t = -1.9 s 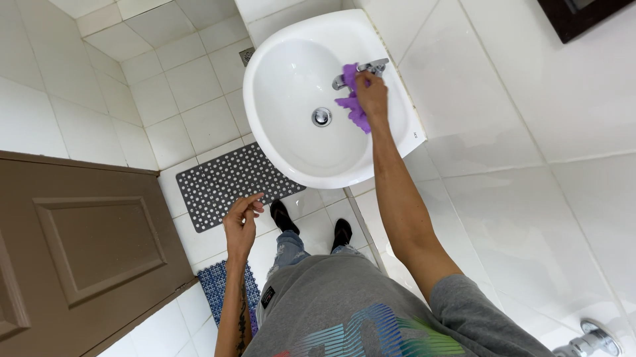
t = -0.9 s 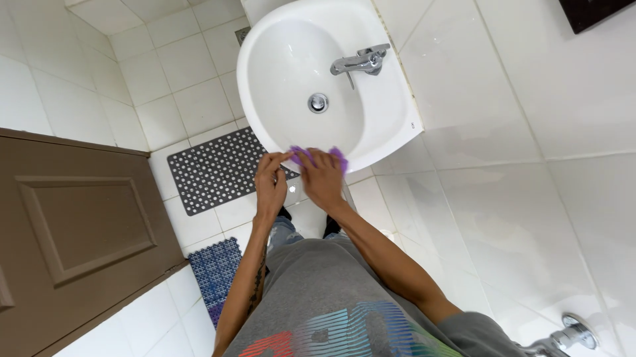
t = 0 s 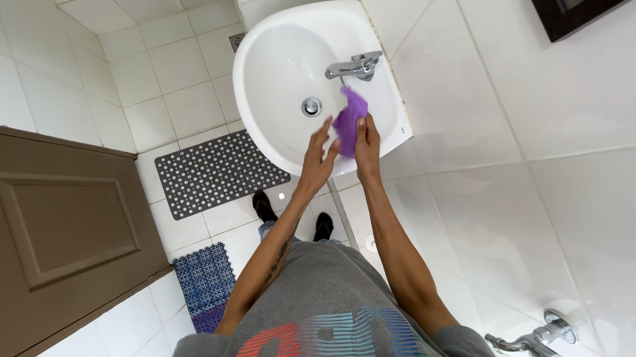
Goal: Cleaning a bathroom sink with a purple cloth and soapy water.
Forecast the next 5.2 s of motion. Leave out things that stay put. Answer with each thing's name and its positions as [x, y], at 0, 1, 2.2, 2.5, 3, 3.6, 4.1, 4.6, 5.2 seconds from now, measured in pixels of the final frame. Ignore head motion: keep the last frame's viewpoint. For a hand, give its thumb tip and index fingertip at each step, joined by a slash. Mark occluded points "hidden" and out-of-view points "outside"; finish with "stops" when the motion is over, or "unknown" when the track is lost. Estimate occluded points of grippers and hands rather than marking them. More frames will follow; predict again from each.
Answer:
purple cloth: [349, 120] [381, 38] [254, 59] [259, 121] [309, 106] [311, 100] [310, 99] [311, 101] [317, 114]
chrome faucet lever handle: [369, 57] [369, 57] [369, 57] [369, 57] [364, 54] [356, 54] stops
left hand: [336, 140]/[334, 121] [383, 44]/[379, 15] [264, 51]/[243, 42] [266, 107]/[240, 100] [310, 85]/[295, 79] [312, 92]/[306, 82] [313, 82]/[311, 68] [289, 102]/[291, 89] [299, 92]/[305, 110]
right hand: [356, 123]/[353, 111] [380, 131]/[376, 113] [382, 134]/[375, 114] [376, 130]/[373, 110] [342, 68]/[355, 65] [315, 95]/[318, 92] [315, 104]/[315, 105] [321, 91]/[319, 87] [343, 89]/[329, 95]

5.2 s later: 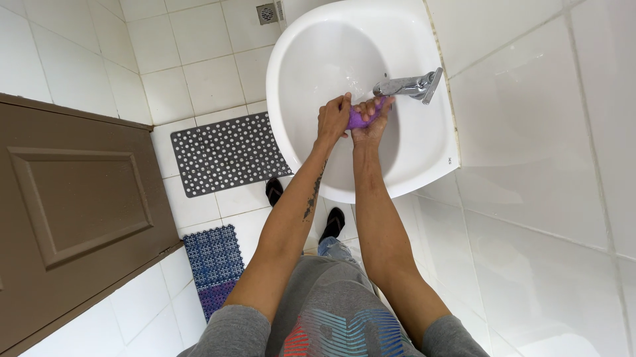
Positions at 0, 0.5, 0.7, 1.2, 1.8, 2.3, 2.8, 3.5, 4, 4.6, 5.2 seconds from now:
purple cloth: [361, 117] [366, 115] [372, 112] [362, 125] [371, 108] [391, 75] [410, 61] [383, 95] [374, 109] [364, 115] [355, 114]
left hand: [347, 92]/[348, 110] [351, 96]/[351, 114] [365, 111]/[362, 105] [363, 143]/[355, 120] [351, 126]/[354, 105] [386, 88]/[385, 77] [406, 84]/[391, 77] [384, 119]/[376, 94] [374, 90]/[366, 94] [346, 65]/[342, 68] [346, 104]/[347, 87]
right hand: [395, 97]/[378, 99] [400, 101]/[383, 108] [415, 114]/[419, 107] [413, 70]/[403, 72] [377, 95]/[374, 92] [447, 34]/[418, 55] [421, 26]/[429, 66] [407, 72]/[403, 74] [384, 110]/[407, 69] [399, 137]/[397, 120] [392, 93]/[386, 82]

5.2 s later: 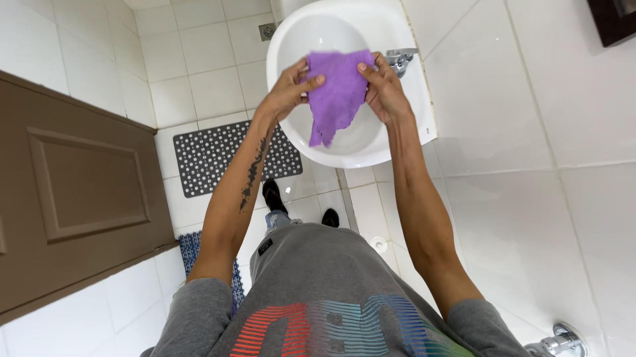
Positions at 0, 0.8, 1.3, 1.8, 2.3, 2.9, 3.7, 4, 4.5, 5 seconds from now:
purple cloth: [336, 90] [328, 40] [334, 62] [392, 140] [415, 132] [326, 150] [387, 113] [379, 89] [345, 154] [350, 147]
left hand: [327, 80]/[329, 71] [309, 74]/[296, 25] [310, 49]/[319, 45] [354, 112]/[362, 106] [326, 112]/[341, 106] [251, 132]/[256, 115] [318, 125]/[320, 110] [316, 129]/[318, 113] [318, 123]/[320, 112] [359, 154]/[358, 140]
right hand: [364, 64]/[360, 59] [358, 56]/[355, 43] [370, 47]/[363, 48] [438, 146]/[411, 126] [393, 134]/[407, 114] [294, 131]/[300, 131] [361, 139]/[361, 127] [361, 105]/[355, 86] [311, 156]/[314, 145] [395, 123]/[394, 112]

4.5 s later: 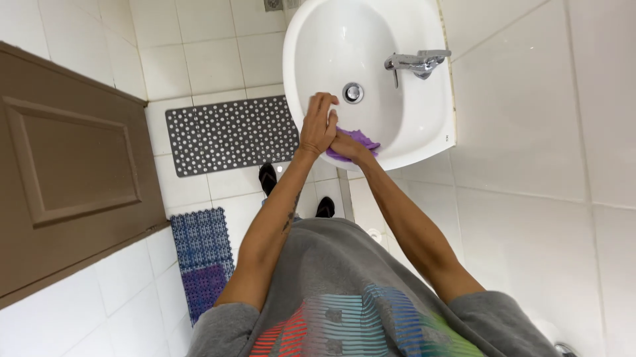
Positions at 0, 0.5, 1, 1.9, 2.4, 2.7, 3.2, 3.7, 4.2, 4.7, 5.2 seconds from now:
purple cloth: [356, 144] [362, 137] [321, 30] [370, 100] [340, 101] [377, 122] [370, 71] [324, 118] [420, 26] outside [289, 61]
left hand: [335, 112]/[338, 100] [371, 146]/[370, 130] [322, 63]/[332, 37] [365, 111]/[382, 100] [346, 109]/[341, 88] [378, 131]/[376, 118] [369, 79]/[372, 56] [317, 110]/[317, 103] [407, 29]/[406, 23] outside [305, 77]/[284, 74]
right hand: [322, 144]/[324, 132] [415, 118]/[415, 106] [415, 120]/[423, 103] [412, 122]/[421, 104] [409, 125]/[418, 106] [407, 124]/[416, 106] [410, 122]/[418, 103] [413, 122]/[422, 103] [414, 121]/[423, 102] [422, 120]/[429, 100] [414, 120]/[422, 101]

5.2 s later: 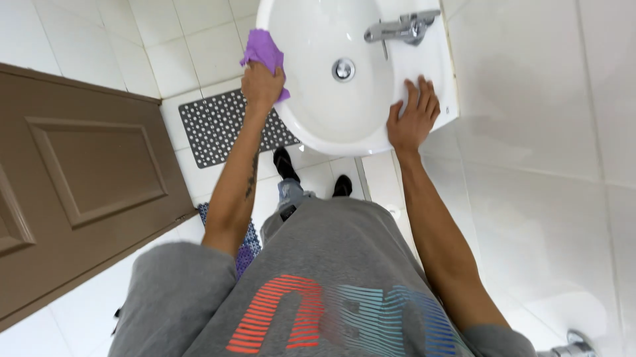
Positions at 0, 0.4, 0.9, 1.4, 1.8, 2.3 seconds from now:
purple cloth: [263, 58] [329, 160] [411, 205] [403, 139] [395, 162] [306, 176]
left hand: [283, 73]/[261, 73] [337, 151]/[330, 158] [374, 219]/[385, 180] [239, 226]/[239, 206] [214, 252]/[211, 232] [222, 208]/[206, 185]
right hand: [400, 108]/[407, 86] [405, 137]/[414, 117] [435, 205]/[421, 181] [422, 138]/[413, 134] [411, 158]/[402, 143] [320, 152]/[283, 159]

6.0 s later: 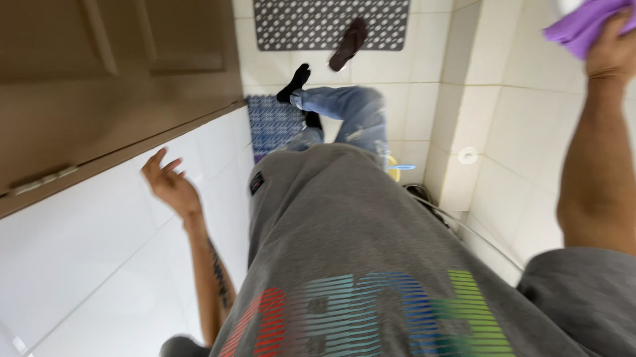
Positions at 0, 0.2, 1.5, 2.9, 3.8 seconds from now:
purple cloth: [586, 24] [568, 34] [549, 23] outside outside
left hand: [165, 179]/[166, 154] [153, 198]/[151, 172] [570, 31]/[554, 35] outside outside
right hand: [608, 28]/[609, 46] [604, 21]/[595, 47] [563, 36]/[601, 8] outside outside

